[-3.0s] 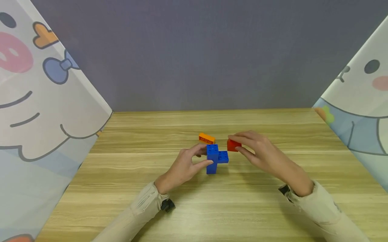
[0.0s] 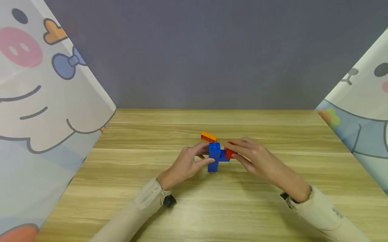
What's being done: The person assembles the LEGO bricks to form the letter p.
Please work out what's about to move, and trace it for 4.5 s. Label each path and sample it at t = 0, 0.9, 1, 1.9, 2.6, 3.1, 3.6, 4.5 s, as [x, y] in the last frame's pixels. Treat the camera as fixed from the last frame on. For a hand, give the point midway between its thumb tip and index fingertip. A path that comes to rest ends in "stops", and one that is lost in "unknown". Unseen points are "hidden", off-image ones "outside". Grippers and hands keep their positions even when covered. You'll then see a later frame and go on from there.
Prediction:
orange LEGO brick: [209, 137] [209, 137] [209, 137] [211, 136] [216, 135] [216, 129] [218, 127] [219, 125]
right hand: [230, 152] [222, 128] [218, 130] [214, 138] [218, 136] [219, 133] [220, 129] [220, 127]

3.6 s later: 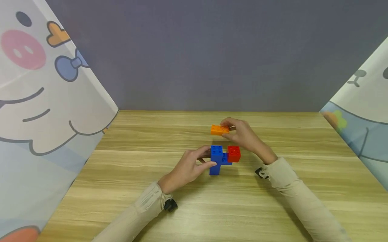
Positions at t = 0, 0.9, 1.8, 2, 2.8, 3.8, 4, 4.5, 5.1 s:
orange LEGO brick: [220, 130] [221, 129] [222, 138] [222, 140] [224, 147] stops
right hand: [222, 132] [222, 131] [224, 141] [225, 143] [226, 151] stops

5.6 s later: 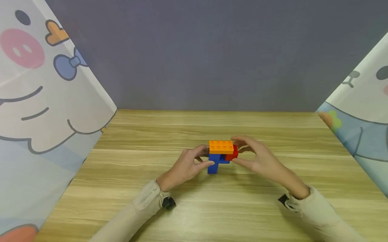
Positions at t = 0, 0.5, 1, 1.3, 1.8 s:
red LEGO brick: [232, 154] [232, 151] [231, 148] [230, 146] [227, 152]
orange LEGO brick: [221, 147] [220, 143] [220, 138] [220, 136] [218, 142]
left hand: [215, 158] [216, 159] [214, 151] [213, 148] [212, 156]

